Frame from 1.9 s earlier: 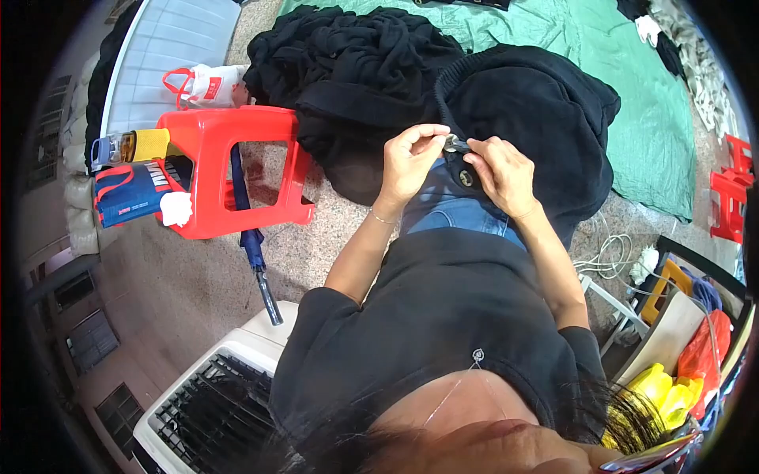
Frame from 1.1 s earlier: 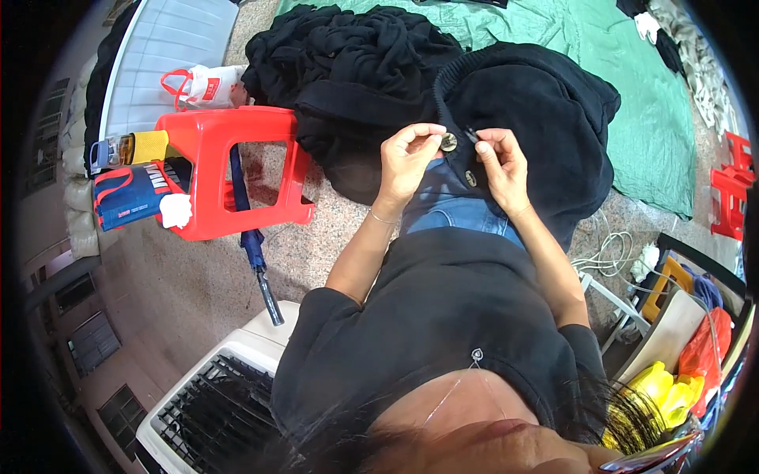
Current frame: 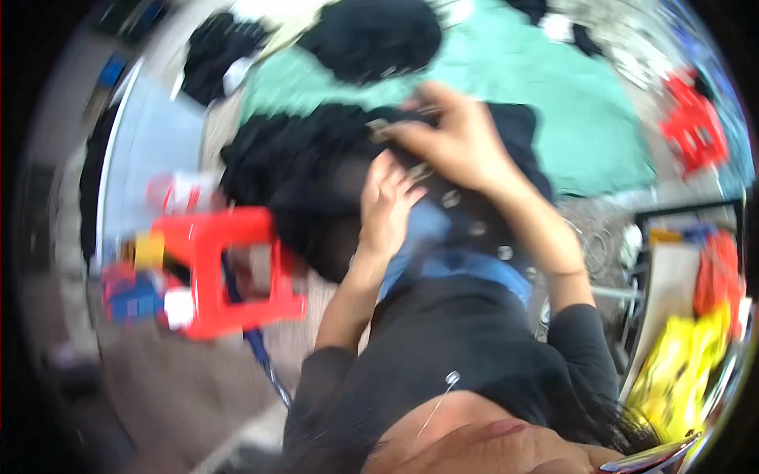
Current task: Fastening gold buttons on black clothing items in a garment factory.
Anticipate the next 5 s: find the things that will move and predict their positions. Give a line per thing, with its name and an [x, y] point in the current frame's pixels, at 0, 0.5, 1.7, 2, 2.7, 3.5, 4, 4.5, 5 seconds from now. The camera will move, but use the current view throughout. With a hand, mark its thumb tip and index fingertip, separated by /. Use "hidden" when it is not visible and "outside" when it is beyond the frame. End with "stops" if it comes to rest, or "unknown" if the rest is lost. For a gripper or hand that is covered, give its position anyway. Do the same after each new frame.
black cardigan with gold buttons: [457, 184] [477, 222] [482, 194] [483, 194] [479, 195] [480, 192] [480, 192] [474, 191] [475, 186]
small dark thread snips: [421, 114] [481, 140] [507, 188] [510, 193] [497, 179] [483, 195] [501, 186] [517, 142] [489, 166]
left hand: [370, 172]/[390, 145] [419, 189]/[419, 160] [471, 186]/[474, 186] [474, 194]/[476, 185] [460, 196]/[459, 182] [463, 199]/[460, 187] [464, 198]/[459, 185] [458, 197]/[458, 191] [446, 178]/[452, 175]
right hand: [396, 132]/[404, 107] [460, 174]/[470, 162] [497, 187]/[492, 171] [492, 185]/[489, 174] [496, 188]/[496, 171] [481, 201]/[485, 188] [494, 187]/[492, 179] [502, 140]/[503, 134] [483, 178]/[487, 162]

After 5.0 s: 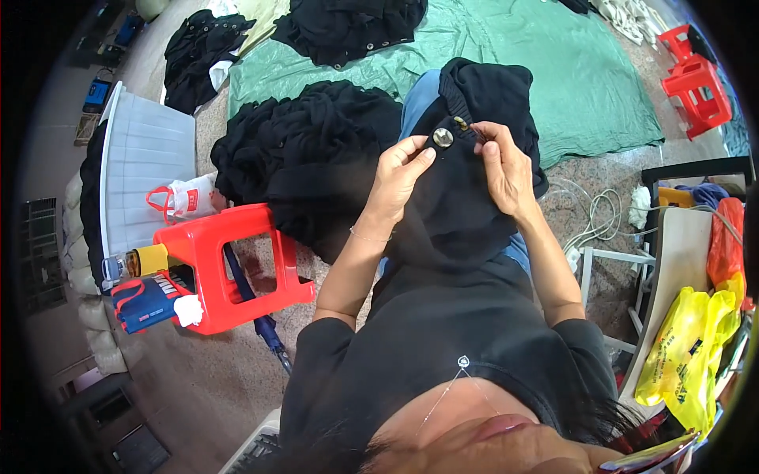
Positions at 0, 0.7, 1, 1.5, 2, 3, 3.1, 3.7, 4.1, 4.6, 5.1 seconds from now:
small dark thread snips: [479, 134] [462, 152] [462, 155] [459, 158] [464, 159] [464, 166] [464, 166] [472, 185] [485, 155] [489, 146] [479, 146]
left hand: [434, 150]/[441, 147] [435, 156]/[442, 150] [435, 155]/[441, 148] [434, 158]/[439, 149] [438, 162]/[443, 153] [444, 166]/[445, 157] [445, 166]/[446, 158] [414, 139]/[425, 142] [439, 152]/[448, 150] [442, 160]/[442, 141] [430, 153]/[430, 143]
right hand: [473, 147]/[476, 130] [456, 159]/[461, 142] [457, 161]/[462, 143] [456, 164]/[462, 146] [457, 161]/[463, 146] [461, 172]/[469, 164] [460, 172]/[469, 164] [461, 190]/[464, 181] [474, 149]/[459, 128] [460, 145]/[452, 135] [483, 145]/[472, 138]

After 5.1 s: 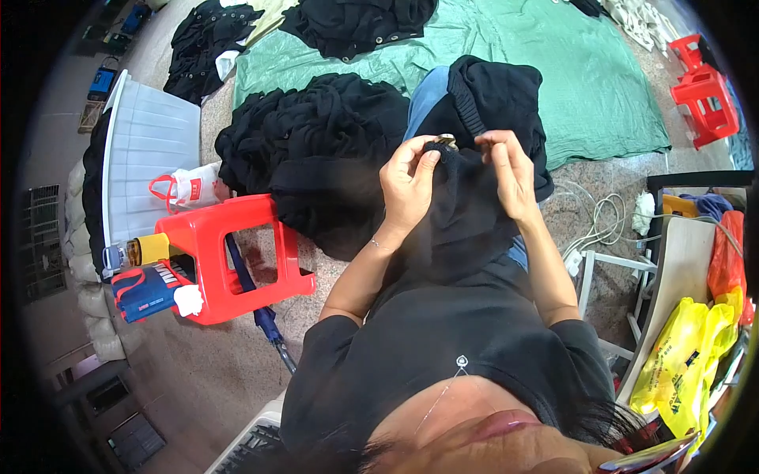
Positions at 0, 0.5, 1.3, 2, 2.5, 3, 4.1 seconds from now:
small dark thread snips: [486, 146] [472, 154] [471, 156] [492, 147] [471, 159] [531, 86] [469, 152]
right hand: [491, 145]/[480, 137] [470, 160]/[473, 149] [472, 163]/[476, 151] [500, 145]/[480, 146] [470, 164]/[471, 157] [510, 80]/[511, 68] [467, 160]/[467, 140]

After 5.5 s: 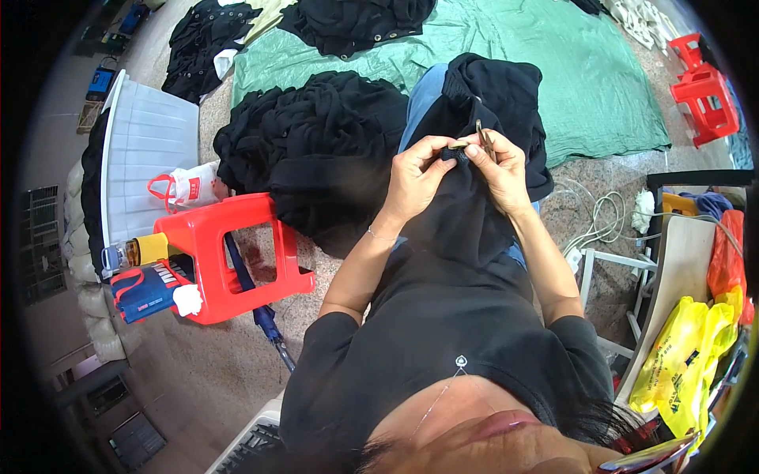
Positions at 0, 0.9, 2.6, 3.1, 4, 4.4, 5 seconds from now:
small dark thread snips: [485, 141] [474, 156] [499, 151] [527, 91] [470, 157] [474, 137] [485, 137]
left hand: [453, 159]/[455, 143] [451, 160]/[449, 146] [456, 160]/[452, 144] [445, 161]/[449, 152] [447, 149]/[448, 136] [450, 150]/[449, 138] [438, 147]/[436, 135]
right hand: [463, 152]/[461, 143] [473, 159]/[478, 154] [476, 149]/[474, 135] [502, 81]/[500, 76] [469, 161]/[475, 145] [480, 144]/[475, 139] [485, 149]/[491, 139]

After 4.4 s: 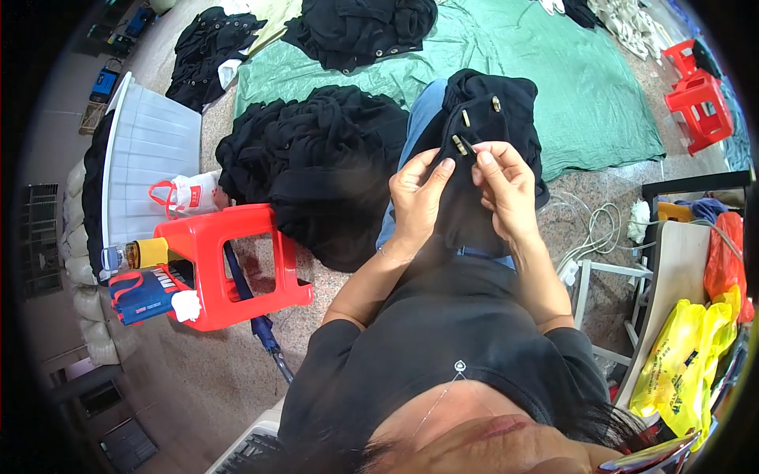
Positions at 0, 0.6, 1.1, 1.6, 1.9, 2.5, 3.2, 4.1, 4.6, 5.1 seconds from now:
small dark thread snips: [473, 149] [483, 149] [462, 167] [479, 165] [475, 161] [470, 161] [467, 165] stops
right hand: [478, 156]/[473, 151] [483, 161]/[489, 151] [458, 172]/[465, 163] [472, 166]/[470, 139] [466, 162]/[462, 150] [472, 167]/[475, 156] [465, 172]/[469, 161] [468, 175]/[474, 163] stops

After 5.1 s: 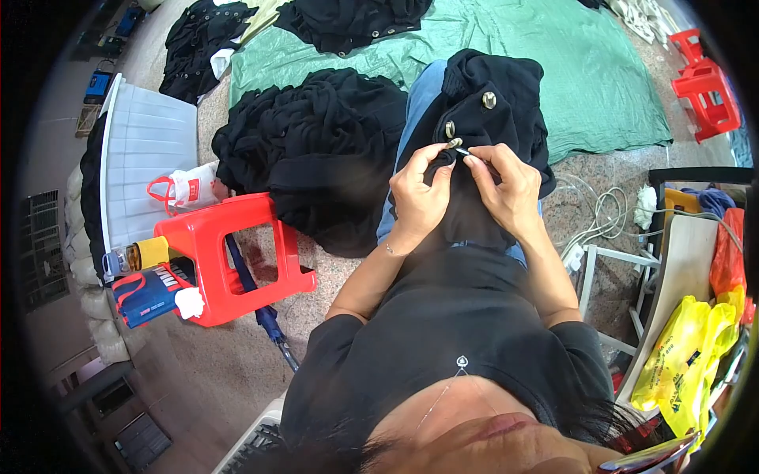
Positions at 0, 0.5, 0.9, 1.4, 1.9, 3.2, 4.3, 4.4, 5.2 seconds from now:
small dark thread snips: [470, 154] [501, 144] [483, 150] [558, 127] [522, 125] [499, 146] [487, 155] stops
left hand: [448, 162]/[443, 146] [451, 162]/[446, 148] [453, 163]/[448, 148] [441, 155]/[435, 142] [449, 173]/[432, 138] [464, 151]/[472, 147] [467, 163]/[471, 154] [466, 164]/[470, 154] [455, 157]/[456, 140]
right hand: [470, 160]/[477, 153] [477, 151]/[485, 122] [470, 149]/[474, 147] [536, 121]/[542, 111] [498, 122]/[497, 111] [499, 160]/[501, 137] [491, 158]/[477, 138] [490, 158]/[476, 138] [489, 158]/[491, 148]

